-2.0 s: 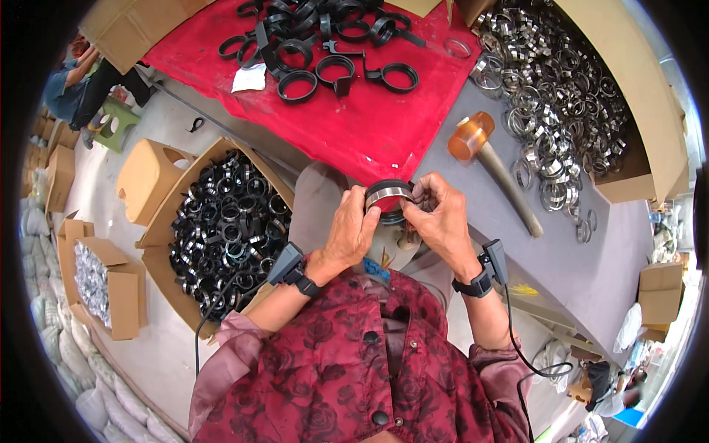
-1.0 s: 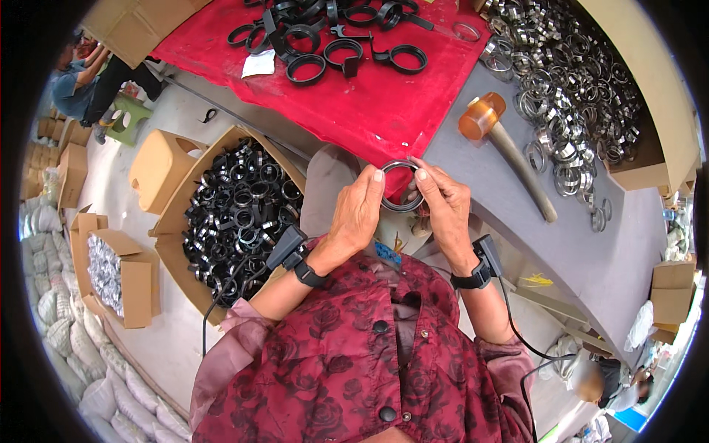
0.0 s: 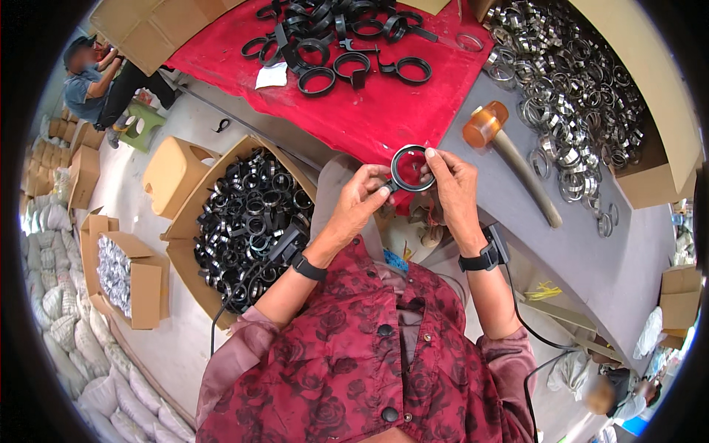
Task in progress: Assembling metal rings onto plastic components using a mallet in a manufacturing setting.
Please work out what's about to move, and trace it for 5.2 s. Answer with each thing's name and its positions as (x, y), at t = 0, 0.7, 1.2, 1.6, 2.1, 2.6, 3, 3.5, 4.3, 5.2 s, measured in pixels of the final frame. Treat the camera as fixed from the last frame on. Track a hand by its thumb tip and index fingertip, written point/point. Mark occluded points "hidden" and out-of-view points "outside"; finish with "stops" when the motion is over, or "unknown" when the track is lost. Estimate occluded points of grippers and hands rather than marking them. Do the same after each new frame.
orange-headed mallet: (506, 151) (495, 147) (486, 136) (473, 141) (458, 132) (485, 129) (519, 162) (523, 115) (472, 95) (559, 141)
black plastic ring clamp: (411, 169) (407, 152) stops
silver metal ring: (413, 167) (409, 150) stops
left hand: (387, 182)/(393, 176) (389, 168)/(383, 155) (394, 170)/(387, 138) (398, 170)/(388, 135) (395, 171)/(388, 138) (396, 169)/(388, 136) (395, 168)/(387, 134) (399, 170)/(378, 135) (402, 172)/(373, 138) (400, 173)/(371, 132)
right hand: (431, 151)/(420, 158) (503, 193)/(505, 173) (495, 215)/(511, 159) (491, 220)/(509, 160) (484, 213)/(484, 153) (484, 220)/(495, 160) (489, 247)/(517, 200) (504, 216)/(537, 161) (489, 192)/(501, 122) (512, 231)/(555, 190)

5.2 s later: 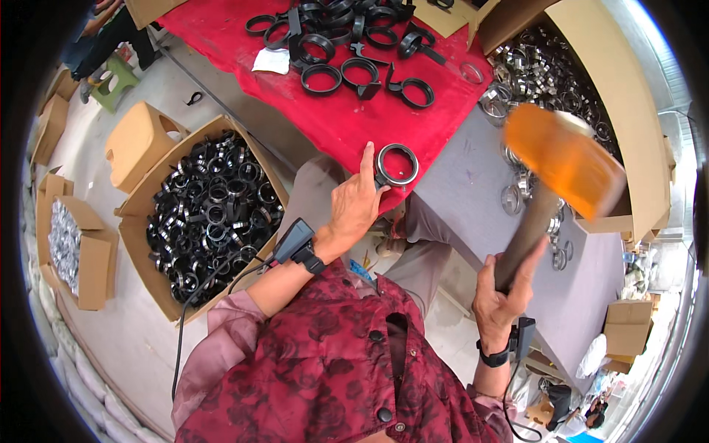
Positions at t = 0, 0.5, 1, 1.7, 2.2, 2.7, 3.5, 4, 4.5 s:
orange-headed mallet: (548, 194) (473, 165) (451, 163) (545, 171) (451, 146) (459, 142) (486, 185) (503, 191) (503, 191)
black plastic ring clamp: (395, 166) (396, 166) (393, 166) (394, 163) (396, 164) (392, 162) (246, 194) hidden hidden
silver metal ring: (397, 164) (398, 164) (396, 162) (396, 159) (398, 161) (394, 160) (246, 194) hidden hidden
black plastic ring clamp: (414, 93) (414, 93) (414, 93) (414, 93) (414, 93) (414, 93) (414, 93) (413, 95) (407, 184)
left hand: (385, 188)/(367, 143) (385, 187)/(371, 144) (380, 194)/(370, 148) (378, 194)/(374, 197) (380, 194)/(377, 200) (377, 192)/(375, 199) (220, 185)/(215, 193) (361, 155)/(364, 141) (384, 188)/(399, 167)
right hand: (490, 261)/(536, 234) (466, 242)/(493, 199) (449, 241)/(472, 189) (478, 250)/(527, 213) (447, 231)/(467, 179) (457, 233)/(480, 178) (485, 241)/(505, 204) (422, 120)/(422, 96) (423, 183)/(421, 181)

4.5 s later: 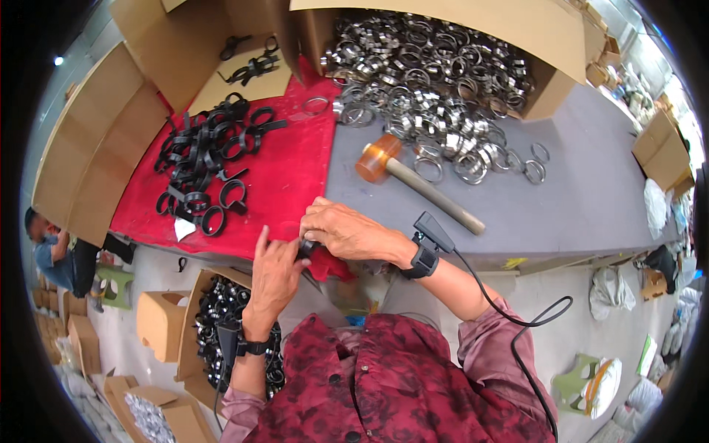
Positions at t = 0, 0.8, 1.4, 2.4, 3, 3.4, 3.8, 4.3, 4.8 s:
black plastic ring clamp: (307, 248) (327, 261) (324, 254) (304, 255) (292, 253) (322, 268) (308, 271) (327, 295) (319, 310)
silver metal ring: (429, 168) (452, 164) (381, 221) (343, 288) (328, 284) (333, 289) (343, 273) (324, 298) (320, 309)
left hand: (301, 261)/(297, 238) (317, 279)/(322, 280) (313, 273)/(325, 275) (326, 291)/(313, 268) (324, 291)/(307, 270) (341, 302)/(322, 283) (322, 298)/(313, 285) (326, 312)/(324, 296) (316, 323)/(323, 302)
right hand: (312, 240)/(312, 239) (444, 170)/(447, 166) (411, 208)/(407, 220) (357, 262)/(349, 268) (354, 272)/(344, 259) (337, 288)/(326, 275) (348, 293)/(346, 242) (343, 314)/(315, 274) (339, 328)/(297, 285)

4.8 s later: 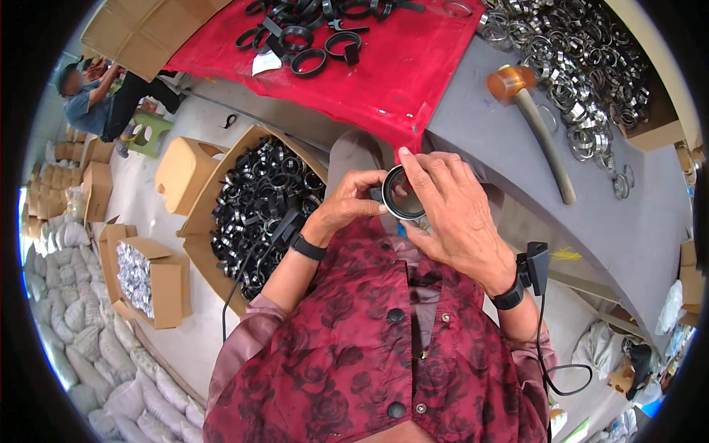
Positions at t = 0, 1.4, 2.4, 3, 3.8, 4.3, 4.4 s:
black plastic ring clamp: (403, 194) (398, 215) (403, 182) (406, 183) (407, 196) (413, 201) (413, 202)
silver metal ring: (405, 193) (401, 215) (406, 181) (408, 183) (409, 195) (416, 201) (416, 202)
left hand: (384, 210)/(401, 190) (365, 217)/(393, 209) (387, 185)/(385, 187) (395, 184)/(383, 192) (387, 187)/(388, 197) (386, 181)/(392, 201) (387, 180)/(395, 201)
right hand: (417, 224)/(407, 150) (409, 239)/(398, 163) (422, 184)/(421, 162) (409, 207)/(425, 154) (398, 218)/(413, 164) (398, 218)/(417, 170) (398, 218)/(418, 172)

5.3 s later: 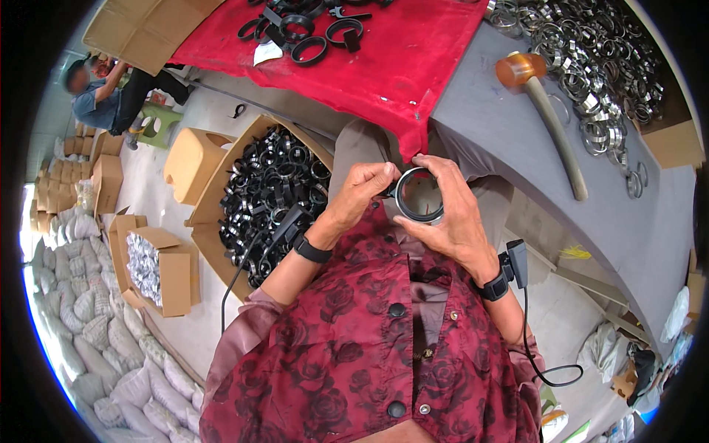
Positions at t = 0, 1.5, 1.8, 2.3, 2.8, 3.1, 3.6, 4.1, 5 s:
black plastic ring clamp: (417, 195) (403, 199) (403, 198) (404, 194) (406, 181) (406, 177) (408, 182) (415, 176) (412, 102)
silver metal ring: (420, 195) (405, 199) (406, 198) (406, 195) (410, 181) (408, 178) (410, 181) (418, 175) (414, 98)
left hand: (389, 166)/(401, 185) (377, 163)/(393, 187) (378, 167)/(394, 188) (384, 186)/(391, 190) (388, 179)/(387, 184) (384, 176)/(385, 181) (386, 177)/(382, 187) (394, 172)/(395, 180) (400, 124)/(390, 116)
right hand: (403, 218)/(423, 159) (394, 218)/(413, 161) (394, 218)/(414, 160) (396, 212)/(414, 159) (421, 196)/(442, 138) (429, 179)/(418, 165) (432, 177)/(417, 167) (439, 165)/(424, 161) (556, 148)/(563, 120)

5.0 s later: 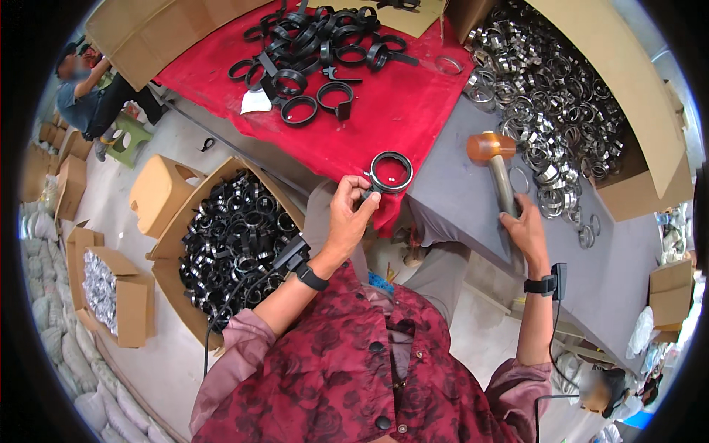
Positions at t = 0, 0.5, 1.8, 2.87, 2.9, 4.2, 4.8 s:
orange-headed mallet: (497, 169) (472, 178) (451, 139) (519, 126) (535, 123) (449, 182) (436, 164)
right hand: (513, 213)/(522, 188) (471, 253)/(497, 211) (465, 222)/(474, 171) (483, 232)/(520, 180) (493, 226)/(539, 177) (453, 260)/(466, 219) (452, 253)/(455, 199)

